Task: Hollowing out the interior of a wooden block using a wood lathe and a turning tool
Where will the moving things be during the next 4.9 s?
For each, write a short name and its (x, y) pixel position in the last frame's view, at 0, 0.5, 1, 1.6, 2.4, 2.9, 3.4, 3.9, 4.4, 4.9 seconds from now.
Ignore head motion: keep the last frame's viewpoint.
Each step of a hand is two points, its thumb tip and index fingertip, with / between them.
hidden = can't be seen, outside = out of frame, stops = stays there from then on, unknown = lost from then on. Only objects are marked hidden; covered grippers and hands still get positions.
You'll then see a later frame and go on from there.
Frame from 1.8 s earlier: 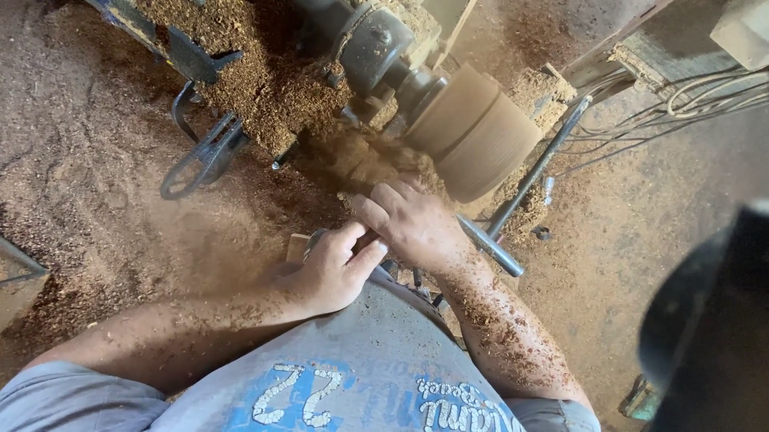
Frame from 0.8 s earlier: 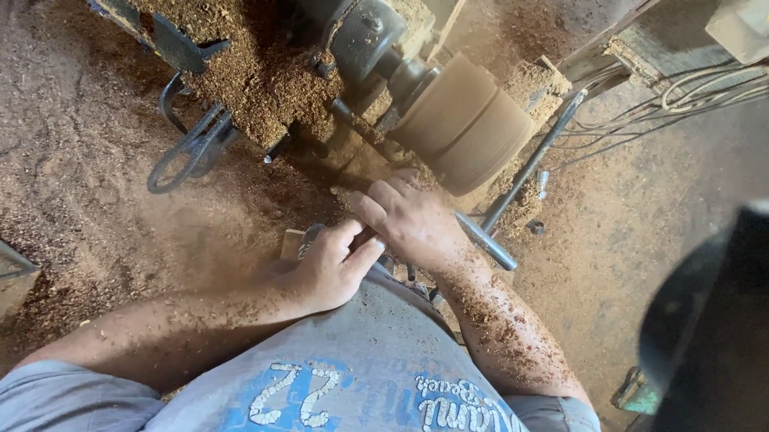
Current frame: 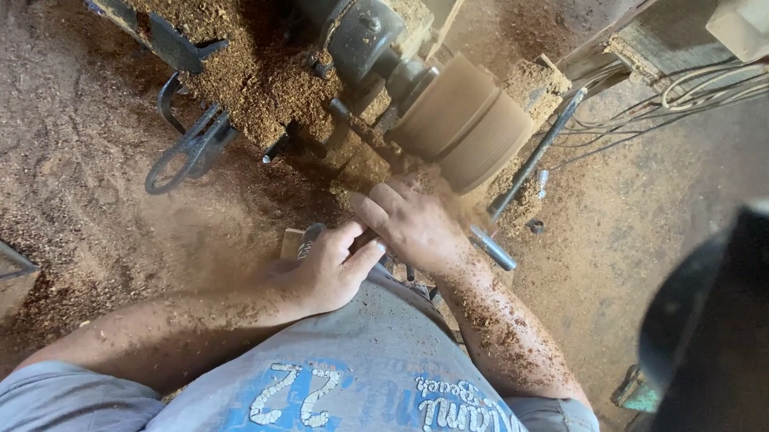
wood turning tool: (363, 239) (366, 242) (368, 243) (371, 245) (374, 244) (374, 244) (373, 244) (374, 244) (343, 224) (327, 207)
left hand: (377, 245)/(380, 245) (380, 247)/(385, 247) (383, 248)/(386, 247) (386, 250)/(386, 255) (390, 250)/(381, 262) (389, 252)/(380, 263) (390, 253)/(375, 264) (390, 253)/(378, 263) (359, 233)/(362, 240) (346, 211)/(348, 222)
right hand: (369, 216)/(353, 199) (370, 223)/(357, 206) (372, 228)/(361, 211) (376, 230)/(362, 209) (374, 231)/(365, 210) (381, 233)/(368, 209) (380, 236)/(368, 206) (378, 236)/(365, 202) (334, 212)/(326, 196) (320, 192)/(315, 178)

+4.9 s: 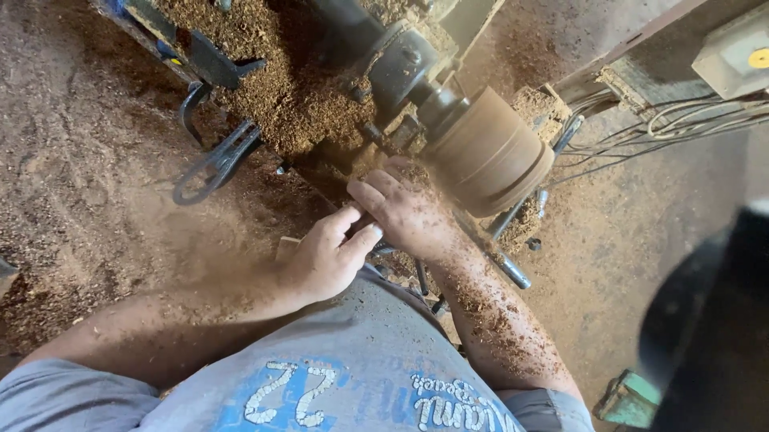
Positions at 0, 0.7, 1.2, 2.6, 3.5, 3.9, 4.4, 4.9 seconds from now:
wood turning tool: (359, 223) (365, 227) (371, 231) (379, 240) (384, 242) (386, 245) (389, 246) (394, 248)
left hand: (379, 228)/(378, 238) (384, 230)/(378, 243) (389, 234)/(387, 246) (407, 245)/(404, 255) (414, 250)/(408, 260) (417, 255)/(411, 263) (413, 257)/(405, 266) (418, 260)/(413, 268)
right hand: (353, 208)/(348, 194) (367, 210)/(354, 193) (377, 221)/(361, 198) (388, 235)/(381, 220) (382, 243)/(374, 231) (386, 249)/(374, 239) (395, 250)/(378, 241) (407, 240)/(387, 234)

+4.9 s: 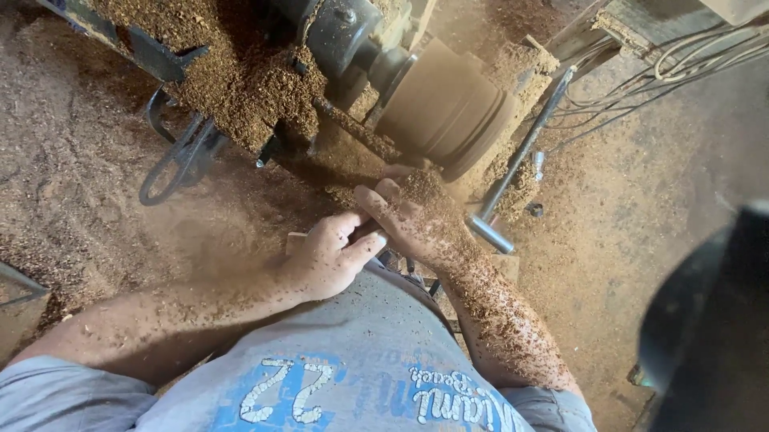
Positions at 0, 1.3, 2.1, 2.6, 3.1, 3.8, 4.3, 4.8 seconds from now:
wood turning tool: (367, 229) (326, 202) (320, 199) (332, 206) (340, 212) (348, 222) (356, 227) (355, 227)
left hand: (384, 237)/(381, 247) (340, 207)/(345, 214) (345, 202)/(347, 205) (353, 206)/(352, 219) (358, 214)/(358, 219) (364, 227)/(364, 225) (366, 234)/(364, 229) (371, 233)/(369, 230)
right hand: (385, 220)/(364, 216) (372, 136)/(350, 125) (386, 147)/(365, 149) (391, 173)/(388, 202) (396, 186)/(402, 219) (383, 208)/(390, 236) (418, 218)/(426, 237) (408, 189)/(422, 216)

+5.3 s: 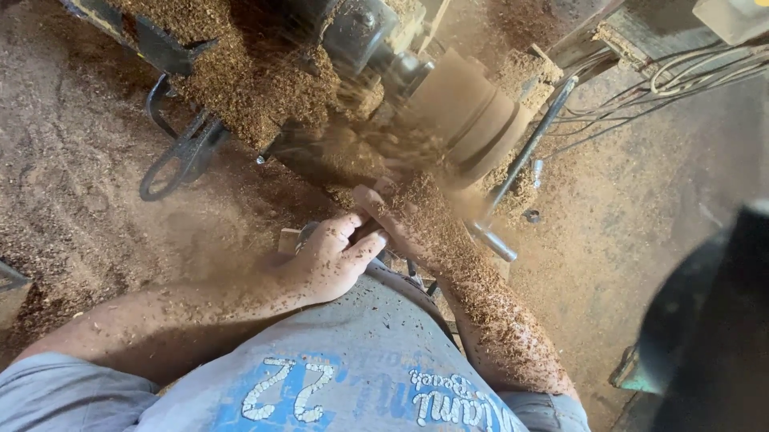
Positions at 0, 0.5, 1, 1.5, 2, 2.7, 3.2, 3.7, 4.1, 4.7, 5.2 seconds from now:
wood turning tool: (367, 229) (374, 230) (373, 230) (376, 228) (351, 216) (345, 203) (349, 206) (357, 211) (366, 220) (373, 222) (376, 224)
left hand: (379, 235)/(378, 233) (389, 239)/(387, 237) (391, 239)/(387, 241) (396, 240)/(392, 242) (367, 216)/(370, 216) (352, 202)/(357, 189) (357, 207)/(362, 200) (370, 210)/(367, 216) (373, 220)/(369, 232) (387, 225)/(387, 228) (389, 229)/(390, 216)
right hand: (427, 202)/(440, 223) (458, 197)/(480, 227) (448, 219)/(463, 237) (448, 226)/(465, 244) (426, 210)/(445, 226) (417, 202)/(437, 215) (419, 208)/(440, 221) (422, 221)/(441, 232) (416, 181)/(429, 187) (425, 179)/(440, 183) (434, 176)/(449, 173)

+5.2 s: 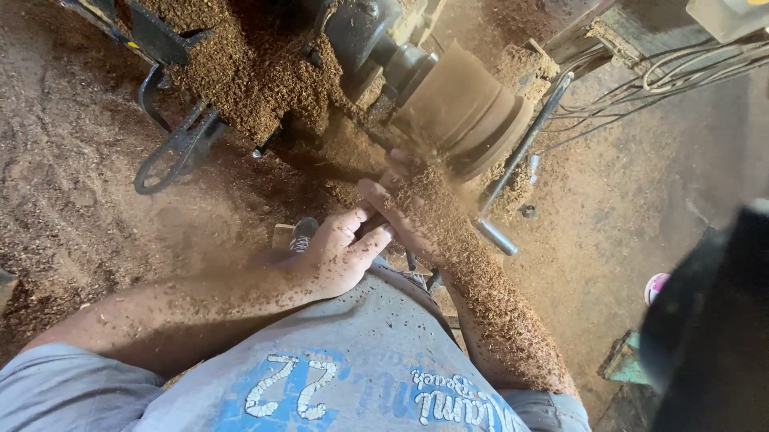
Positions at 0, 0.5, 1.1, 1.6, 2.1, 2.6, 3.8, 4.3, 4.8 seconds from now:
wood turning tool: (373, 223) (375, 226) (359, 228) (322, 247) (362, 252) (359, 215) (384, 199) (387, 194) (382, 192)
left hand: (389, 230)/(389, 217) (395, 236)/(395, 230) (370, 239)/(373, 232) (331, 252)/(337, 259) (337, 273)/(350, 275) (340, 226)/(367, 203) (387, 204)/(402, 180) (381, 206)/(394, 179) (373, 195)/(389, 170)
right hand: (429, 175)/(444, 172) (429, 175)/(443, 164) (419, 182)/(429, 161) (379, 221)/(382, 193) (379, 280)/(368, 258) (359, 238)/(370, 212) (408, 197)/(407, 177) (405, 195)/(396, 179) (408, 196)/(399, 178)

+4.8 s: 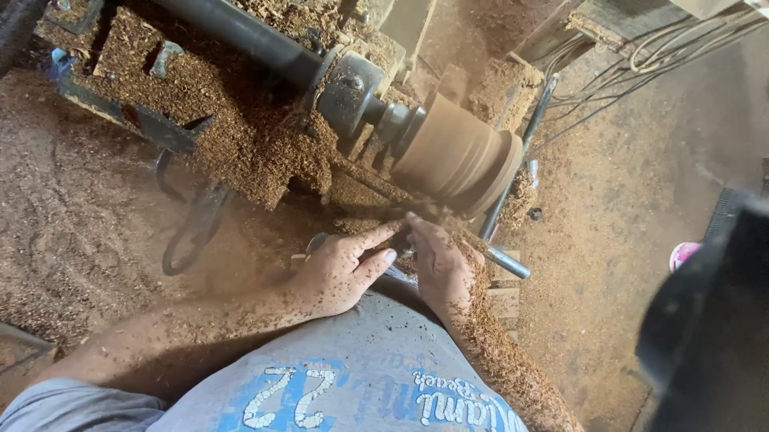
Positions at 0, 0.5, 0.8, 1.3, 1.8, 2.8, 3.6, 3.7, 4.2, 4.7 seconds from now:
wood turning tool: (395, 239) (392, 238) (384, 233) (368, 225) (358, 218) (370, 222) (347, 211) (347, 211) (380, 226) (367, 221)
left hand: (388, 249)/(399, 221) (383, 249)/(393, 220) (376, 241)/(384, 213) (354, 237)/(363, 211) (341, 232)/(348, 202) (356, 239)/(371, 213) (333, 225)/(343, 199) (337, 226)/(345, 200) (369, 237)/(380, 209) (358, 232)/(367, 206)
right hand: (419, 234)/(408, 218) (414, 231)/(405, 220) (407, 228)/(396, 217) (392, 221)/(376, 207) (380, 217)/(369, 211) (390, 220)/(379, 210) (358, 197)/(346, 187) (366, 201)/(353, 189) (400, 223)/(390, 217) (379, 219)/(379, 223)

